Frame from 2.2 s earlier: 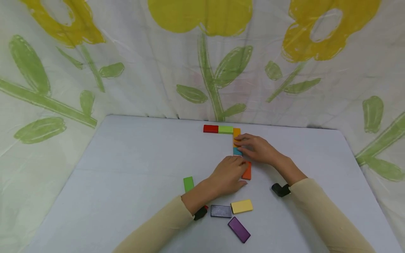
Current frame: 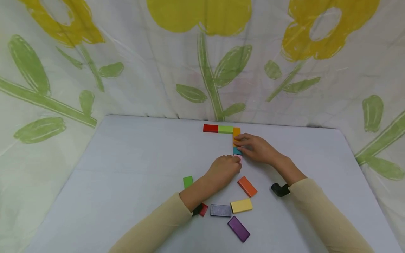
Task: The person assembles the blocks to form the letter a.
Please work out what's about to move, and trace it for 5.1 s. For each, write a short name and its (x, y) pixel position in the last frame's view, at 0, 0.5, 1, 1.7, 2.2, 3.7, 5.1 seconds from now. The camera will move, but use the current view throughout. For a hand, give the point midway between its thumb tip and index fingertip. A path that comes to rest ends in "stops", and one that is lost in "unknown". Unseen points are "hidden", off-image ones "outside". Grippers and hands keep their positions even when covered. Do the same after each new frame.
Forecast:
orange-red rectangular block: (247, 187) (247, 187) (247, 187) (248, 189) (246, 188) (215, 161) (220, 150)
left hand: (236, 170) (237, 169) (242, 175) (242, 186) (239, 187) (208, 163) (214, 151)

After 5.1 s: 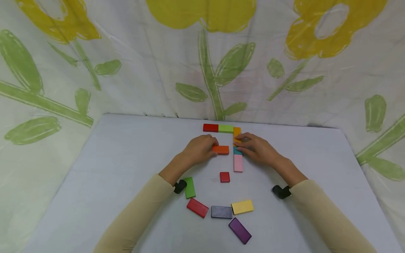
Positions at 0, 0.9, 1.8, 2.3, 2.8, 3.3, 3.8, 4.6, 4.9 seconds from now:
left hand: (215, 151) (219, 151) (220, 151) (220, 150) (218, 149) (211, 153) (202, 168) (183, 174) (179, 180)

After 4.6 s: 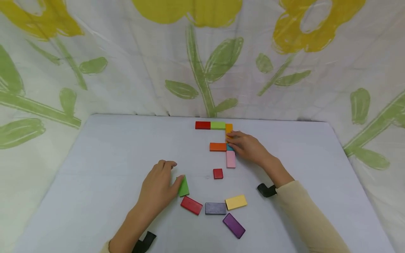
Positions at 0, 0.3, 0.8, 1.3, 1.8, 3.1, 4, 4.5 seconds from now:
left hand: (176, 173) (171, 178) (173, 186) (175, 187) (178, 187) (176, 187) (173, 188) (173, 185)

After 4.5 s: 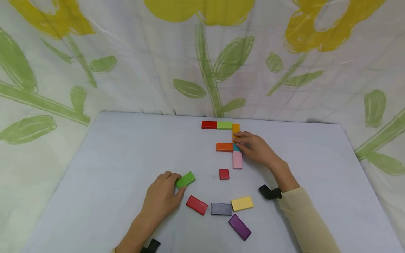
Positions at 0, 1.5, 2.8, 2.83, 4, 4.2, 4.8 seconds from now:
green rectangular block: (185, 181) (198, 153) (207, 149) stops
left hand: (179, 184) (192, 156) (202, 151) (202, 151) unknown

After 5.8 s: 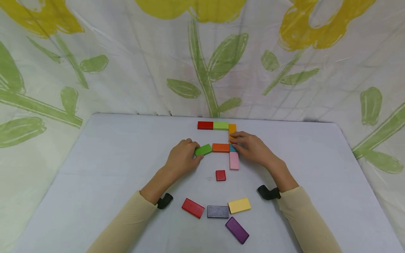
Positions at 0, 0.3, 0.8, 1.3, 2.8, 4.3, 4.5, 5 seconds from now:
left hand: (197, 153) (198, 154) (198, 154) (197, 154) (187, 165) (192, 210) stops

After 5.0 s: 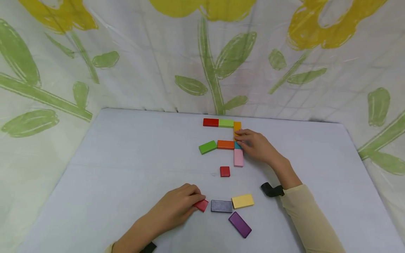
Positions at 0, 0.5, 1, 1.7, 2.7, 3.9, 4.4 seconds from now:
red rectangular block: (201, 204) (201, 202) (197, 189) (196, 166) (195, 157) (196, 161) (197, 162)
left hand: (198, 204) (199, 203) (197, 190) (195, 168) (193, 159) (195, 162) (196, 163)

